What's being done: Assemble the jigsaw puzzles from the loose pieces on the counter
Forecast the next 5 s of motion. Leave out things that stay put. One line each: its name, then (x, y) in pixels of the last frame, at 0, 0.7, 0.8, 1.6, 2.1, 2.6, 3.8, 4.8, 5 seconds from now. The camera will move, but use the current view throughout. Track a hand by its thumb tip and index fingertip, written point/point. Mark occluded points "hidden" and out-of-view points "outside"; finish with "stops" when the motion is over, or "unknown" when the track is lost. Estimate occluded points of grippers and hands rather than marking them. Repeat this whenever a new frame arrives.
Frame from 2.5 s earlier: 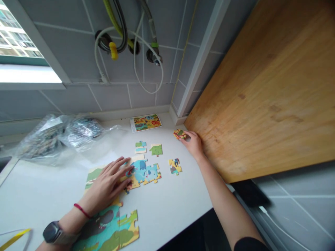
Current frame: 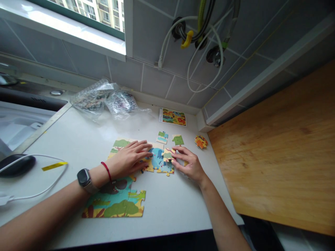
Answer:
tree-branch puzzle piece: (168, 155) (148, 176) (143, 181) (139, 184) (146, 190) (151, 203) (174, 199) (175, 149) (179, 148)
left hand: (148, 163)/(153, 156) (141, 149)/(148, 147) stops
right hand: (173, 161)/(169, 155) (157, 183)/(152, 175) (150, 190)/(145, 182) (146, 191)/(139, 183) (154, 205)/(146, 194) (158, 219)/(150, 208) (179, 213)/(172, 206) (177, 153)/(174, 149) (181, 152)/(178, 145)

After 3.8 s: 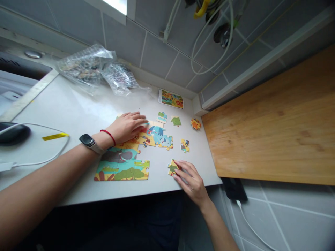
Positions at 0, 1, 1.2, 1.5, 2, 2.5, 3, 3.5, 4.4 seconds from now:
tree-branch puzzle piece: (173, 167) (173, 129) (177, 128) (178, 131) stops
orange and yellow puzzle piece: (196, 124) (196, 124) (196, 124) (196, 124) (195, 125) (197, 124) (195, 124) (192, 121) (158, 142)
left hand: (144, 126)/(148, 125) (145, 127)/(149, 127) (144, 127)/(149, 126) (143, 127)/(148, 127) (144, 129)/(149, 127) (143, 128)/(149, 127) (144, 129)/(149, 127) (145, 128)/(151, 126) (155, 149)/(158, 140)
right hand: (177, 176)/(173, 171) (176, 132)/(173, 128) (179, 131)/(176, 125) (182, 133)/(179, 126) (193, 127)/(196, 119) (195, 123)/(198, 119) (190, 125)/(195, 119) (191, 126)/(193, 116) (157, 152)/(159, 137)

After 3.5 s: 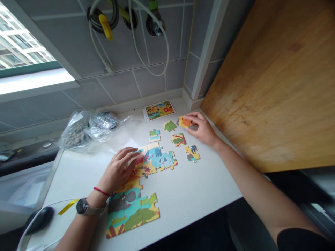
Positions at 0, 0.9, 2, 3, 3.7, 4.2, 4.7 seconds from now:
orange and yellow puzzle piece: (184, 122) (154, 166) (187, 127) (183, 137) stops
lion cub puzzle piece: hidden (192, 119) (192, 119) (193, 120) (189, 122) (167, 148) (168, 148)
left hand: (136, 159)/(141, 154) (154, 177)/(154, 165) (126, 159)/(134, 157) (133, 162)/(140, 160) (135, 163)/(141, 160) (139, 164)/(143, 164) (139, 165)/(143, 164)
right hand: (186, 128)/(181, 117) (159, 178)/(156, 159) (190, 133)/(189, 122) (191, 123)/(197, 114) (185, 126)/(189, 117) (172, 144)/(168, 140) (174, 150)/(162, 141)

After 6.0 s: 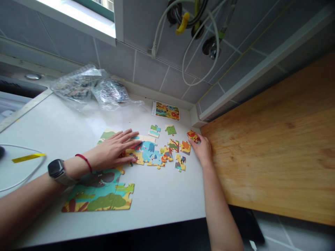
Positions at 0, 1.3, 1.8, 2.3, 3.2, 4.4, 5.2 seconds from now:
lion mane and grass puzzle piece: (193, 136) (178, 144) (167, 161) stops
partly assembled animal jigsaw: (108, 167) (108, 167) (108, 167) (108, 167) (99, 169) (101, 160) (105, 158)
left hand: (136, 160)/(142, 142) (128, 163)/(137, 145) (128, 163)/(137, 145) (128, 163)/(137, 145) (118, 161)/(129, 148) (123, 152)/(130, 143) (129, 149)/(135, 143)
right hand: (190, 139)/(196, 134) (183, 140)/(182, 138) (167, 154)/(166, 156) (166, 151)/(162, 151) (164, 150)/(165, 151) (165, 167)/(163, 155) (189, 140)/(193, 133)

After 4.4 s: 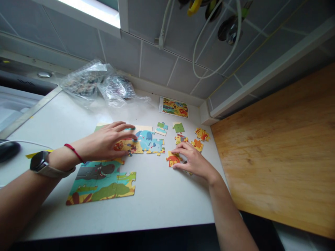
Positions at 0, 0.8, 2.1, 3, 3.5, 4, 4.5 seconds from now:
lion cub puzzle piece: (181, 140) (181, 140) (181, 140) (181, 140) (181, 140) (184, 145) (188, 144)
lion puzzle piece with red leaves: (202, 134) (202, 134) (171, 161) (177, 181) stops
left hand: (129, 150)/(136, 141) (135, 147)/(141, 141) (142, 154)/(147, 152) (165, 184)/(175, 171) (165, 185)/(178, 168) (165, 185)/(177, 169) (164, 183)/(176, 171)
right hand: (172, 167)/(170, 154) (198, 138)/(203, 131) (169, 172)/(169, 153) (207, 143)/(204, 140) (194, 145)/(193, 138) (183, 150)/(183, 139) (187, 150)/(189, 140)

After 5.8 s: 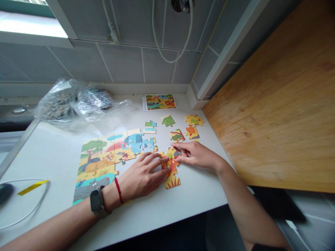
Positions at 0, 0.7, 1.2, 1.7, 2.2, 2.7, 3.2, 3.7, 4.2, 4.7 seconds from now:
tree-branch puzzle piece: (177, 136) (177, 136) (177, 136) (177, 136) (177, 136) (177, 138) (178, 140) (179, 142) (176, 139) (176, 139)
lion cub puzzle piece: (175, 153) (179, 157) stops
left hand: (162, 177)/(171, 171) (164, 177)/(171, 172) (163, 177)/(172, 172) (163, 177)/(171, 172) (163, 178)/(171, 173) (163, 179)/(170, 174) (163, 179)/(167, 175) stops
right hand: (176, 161)/(169, 146) (182, 165)/(178, 151) (176, 165)/(171, 153) (176, 165)/(171, 156) (178, 144)/(173, 132) (178, 142)/(177, 133) (183, 134)/(183, 132) (181, 136)/(182, 134) (175, 126)/(172, 121) (171, 127)/(168, 118)

